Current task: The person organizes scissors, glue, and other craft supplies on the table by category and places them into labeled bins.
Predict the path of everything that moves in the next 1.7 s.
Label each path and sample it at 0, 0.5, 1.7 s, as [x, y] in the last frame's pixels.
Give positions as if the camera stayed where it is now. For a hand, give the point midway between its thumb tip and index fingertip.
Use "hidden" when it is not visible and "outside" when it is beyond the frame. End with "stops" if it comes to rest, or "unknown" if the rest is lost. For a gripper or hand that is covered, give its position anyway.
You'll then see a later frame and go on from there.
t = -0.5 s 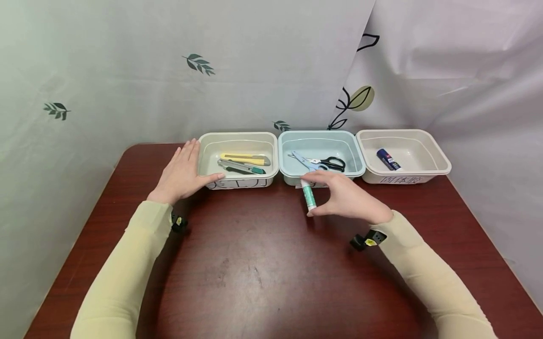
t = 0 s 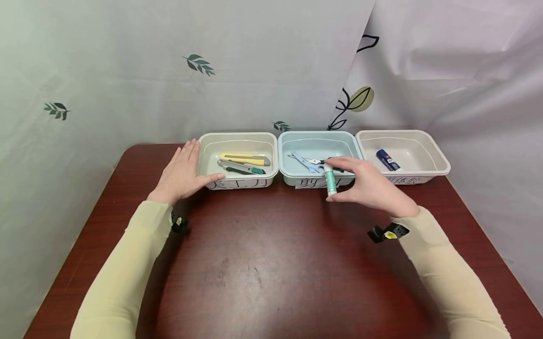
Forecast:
green and white glue stick: [330, 180] [354, 171] [377, 159]
right hand: [323, 180] [349, 171] unknown

